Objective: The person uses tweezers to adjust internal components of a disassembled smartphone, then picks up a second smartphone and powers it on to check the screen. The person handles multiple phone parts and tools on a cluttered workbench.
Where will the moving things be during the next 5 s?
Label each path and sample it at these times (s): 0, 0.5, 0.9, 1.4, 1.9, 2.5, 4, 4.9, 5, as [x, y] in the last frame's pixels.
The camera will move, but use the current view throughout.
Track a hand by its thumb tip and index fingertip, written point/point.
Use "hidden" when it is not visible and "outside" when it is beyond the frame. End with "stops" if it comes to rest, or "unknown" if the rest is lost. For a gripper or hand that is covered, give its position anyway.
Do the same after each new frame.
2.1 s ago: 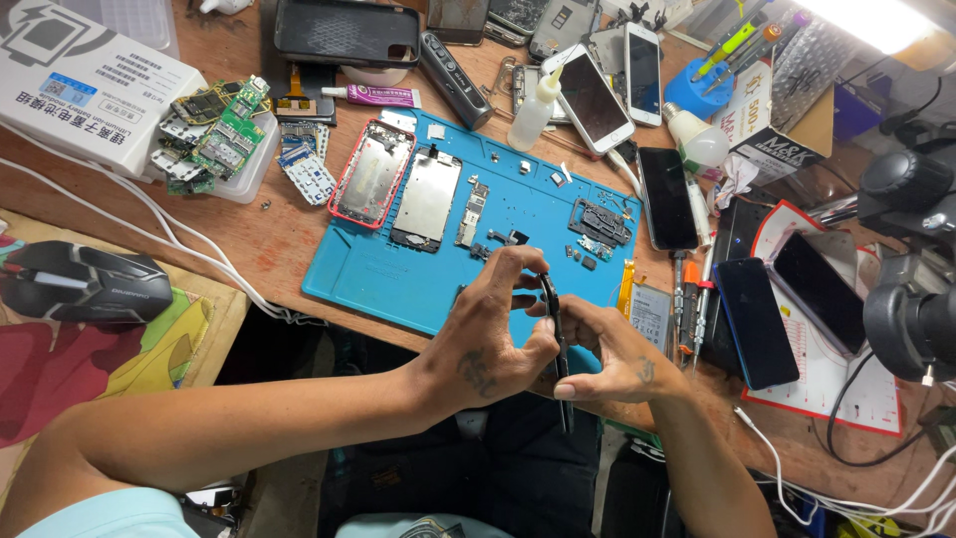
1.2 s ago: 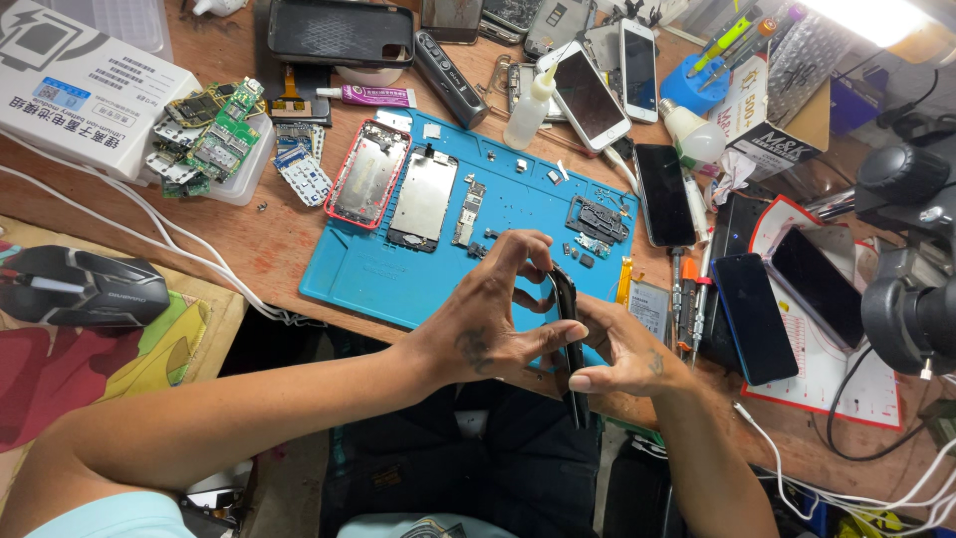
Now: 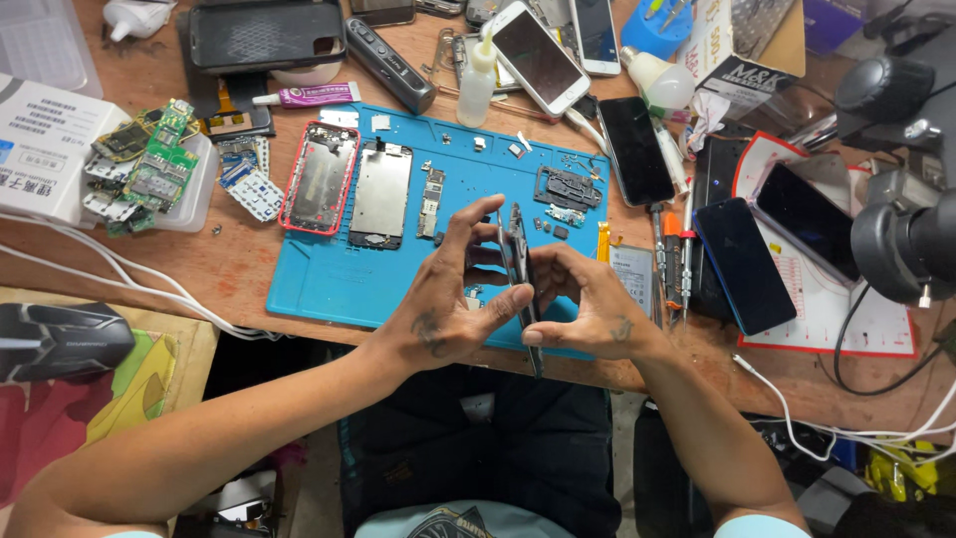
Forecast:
black phone chassis with grey metal plate: [526, 288] [514, 292] [512, 290] [517, 291] [525, 296] [548, 282] [579, 246] [592, 249] [591, 249]
copper-backed phone display panel: [517, 285] [501, 288] [499, 289] [505, 288] [504, 286] [502, 280] [316, 168] [219, 319] [241, 314]
left hand: [532, 303]/[497, 196] [512, 273]/[498, 188] [511, 270]/[498, 186] [517, 285]/[499, 187] [541, 300]/[503, 197] [529, 291]/[493, 188] [282, 147]/[310, 58] [125, 331]/[137, 286] [167, 327]/[191, 295]
right hand: [528, 338]/[521, 264] [542, 344]/[512, 261] [543, 350]/[509, 261] [545, 350]/[514, 263] [543, 366]/[509, 264] [560, 348]/[518, 255] [577, 315]/[550, 215] [589, 326]/[559, 213] [585, 322]/[559, 213]

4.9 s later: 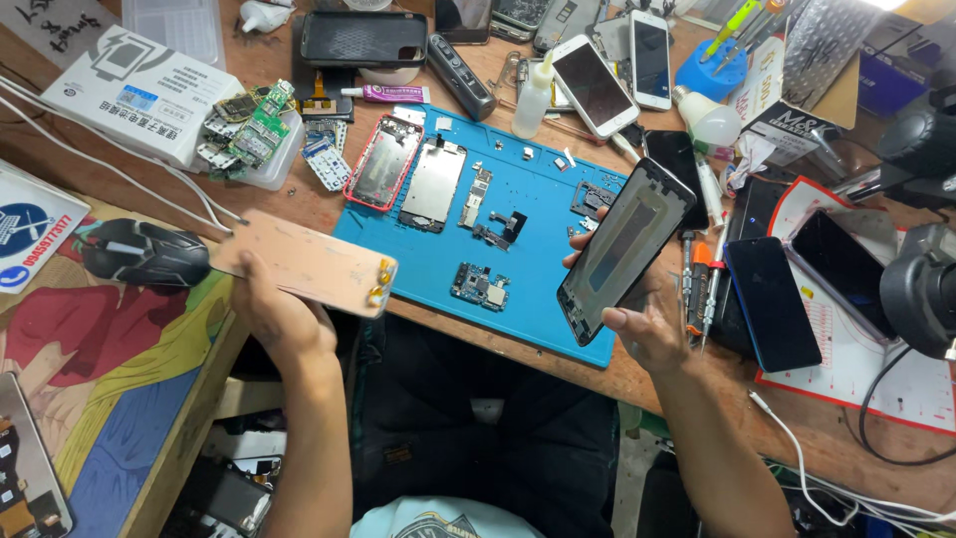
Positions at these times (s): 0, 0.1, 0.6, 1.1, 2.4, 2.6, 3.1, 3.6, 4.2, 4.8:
black phone chassis with grey metal plate: [626, 250] [625, 250] [637, 249] [633, 251] [582, 262] [579, 266] [573, 267] stops
copper-backed phone display panel: [306, 263] [322, 265] [323, 262] [326, 252] [331, 250] stops
left hand: [240, 256]/[254, 227] [267, 264]/[288, 245] [323, 274]/[304, 256] [316, 262]/[309, 267] [318, 265]/[318, 281] [317, 266]/[323, 282] [308, 273]/[324, 282] [419, 297]/[422, 308] [538, 296]/[514, 308] [532, 252]/[525, 275]
right hand: [611, 314]/[602, 218] [608, 310]/[602, 218] [617, 308]/[616, 215] [616, 310]/[612, 217] [626, 265]/[558, 249] [623, 264]/[555, 249] [613, 262]/[550, 250] [600, 268]/[553, 267] [592, 278]/[562, 272] [590, 279]/[560, 277]

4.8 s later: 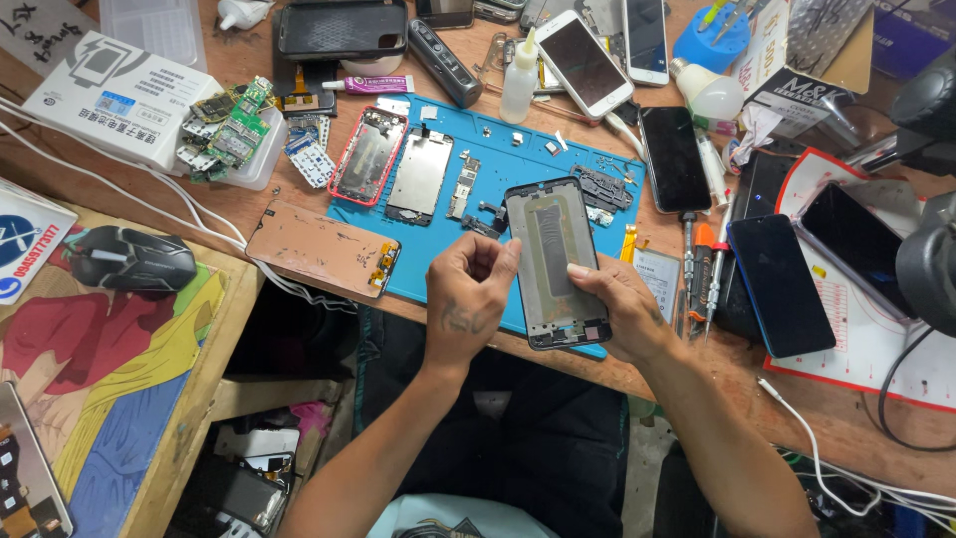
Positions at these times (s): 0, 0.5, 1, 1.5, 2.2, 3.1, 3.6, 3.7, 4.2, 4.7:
black phone chassis with grey metal plate: [557, 262] [560, 258] [553, 265] [552, 269] [557, 268] [574, 264] [590, 261] [594, 259] [616, 236] [612, 237]
left hand: [517, 243]/[512, 267] [522, 286]/[521, 290] [512, 244]/[512, 255] [521, 267]/[513, 254] [519, 234]/[522, 255] [534, 250]/[534, 257] [551, 226]/[544, 254] [556, 235]/[550, 252] [563, 314]/[570, 293] [562, 319]/[551, 314]
right hand: [581, 268]/[552, 267] [581, 269]/[555, 265] [573, 278]/[549, 270] [572, 282]/[546, 270] [567, 291]/[545, 276] [578, 292]/[563, 285] [592, 287]/[577, 273] [601, 285]/[581, 269] [640, 249]/[605, 249] [639, 252]/[599, 245]

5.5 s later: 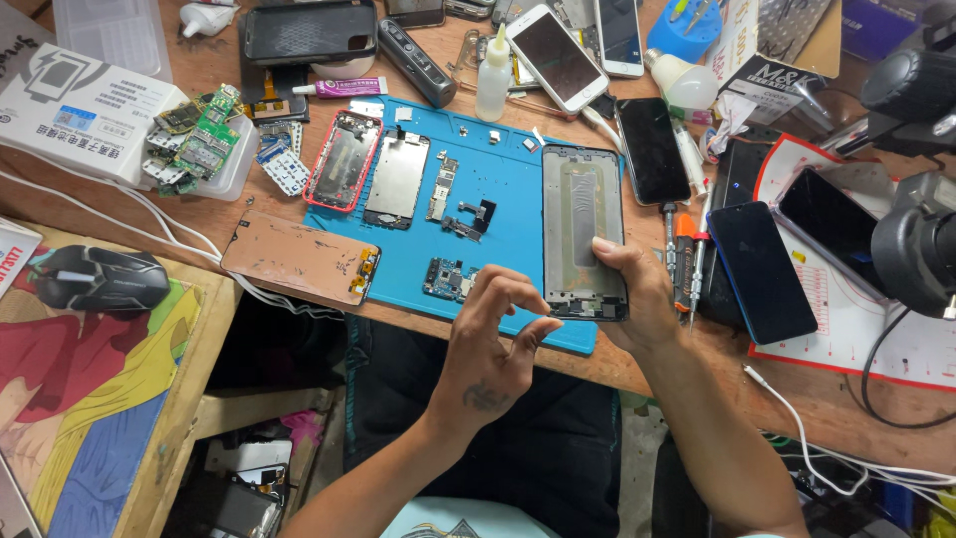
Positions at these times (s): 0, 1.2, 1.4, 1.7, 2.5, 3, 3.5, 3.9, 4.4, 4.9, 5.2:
black phone chassis with grey metal plate: [584, 232] [575, 240] [577, 235] [578, 232] [508, 335] [427, 342] [333, 278] [295, 263] stops
left hand: [556, 319]/[542, 303] [541, 338]/[539, 325] [541, 322]/[541, 320] [543, 311]/[515, 314] [416, 325]/[416, 327] [333, 368]/[339, 369] [437, 469]/[438, 474] [454, 489]/[451, 494] [449, 488]/[447, 491] [445, 483]/[445, 486] [419, 465]/[422, 463]
right hand: [611, 240]/[577, 246] [599, 252]/[569, 253] [600, 250]/[570, 250] [593, 253]/[567, 253] [535, 344]/[512, 324] [435, 426]/[430, 304] [327, 354]/[334, 249] [283, 329]/[302, 234] [319, 333]/[320, 251] [517, 338]/[532, 293] [546, 339]/[559, 312]

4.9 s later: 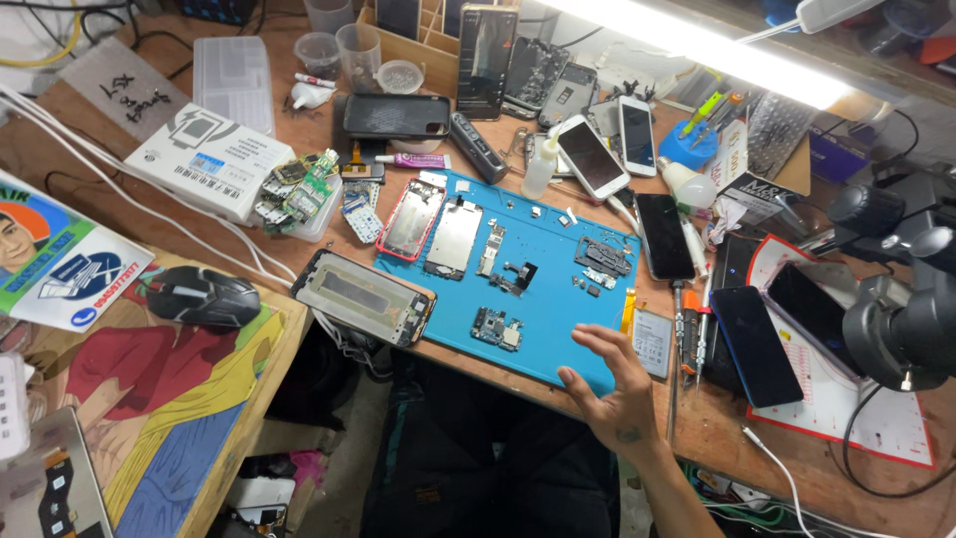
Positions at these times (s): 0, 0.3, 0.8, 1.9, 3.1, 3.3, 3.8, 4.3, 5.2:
left hand: [459, 530]/[456, 534] [445, 501]/[445, 501] [540, 456]/[543, 451] [526, 415]/[551, 402] [528, 399]/[554, 372] [527, 399]/[553, 370] [527, 396]/[553, 352] [530, 394]/[556, 359] [531, 391]/[549, 383]
right hand: [562, 372]/[576, 335] [581, 379]/[592, 355] [588, 366]/[594, 361] [623, 299]/[635, 283] [617, 275]/[628, 258] [589, 338]/[601, 322] [590, 345]/[603, 331] [587, 343]/[595, 339] [680, 357]/[685, 350]

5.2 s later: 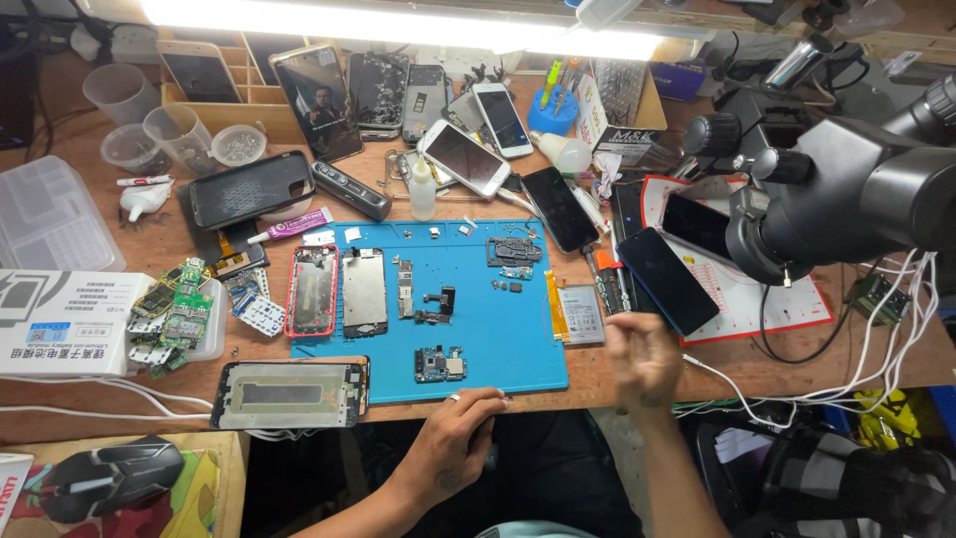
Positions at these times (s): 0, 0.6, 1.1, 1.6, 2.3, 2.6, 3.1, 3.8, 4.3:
blue smartphone with dark screen: [668, 281] [659, 273] [662, 278] [663, 294] [521, 369] stops
left hand: [491, 423]/[504, 408] [490, 422]/[499, 413] [490, 423]/[501, 415] [490, 423]/[501, 415] [514, 450]/[498, 401] [503, 449]/[502, 400] [516, 458]/[485, 380] [505, 446]/[479, 376] [510, 446]/[483, 375]
right hand: [609, 328]/[611, 319] [645, 309]/[690, 260] [651, 315]/[688, 262] [649, 327]/[691, 275] [497, 418]/[528, 342] [506, 417]/[530, 358] [523, 399]/[529, 352] [564, 355]/[512, 347] [569, 355]/[516, 349]

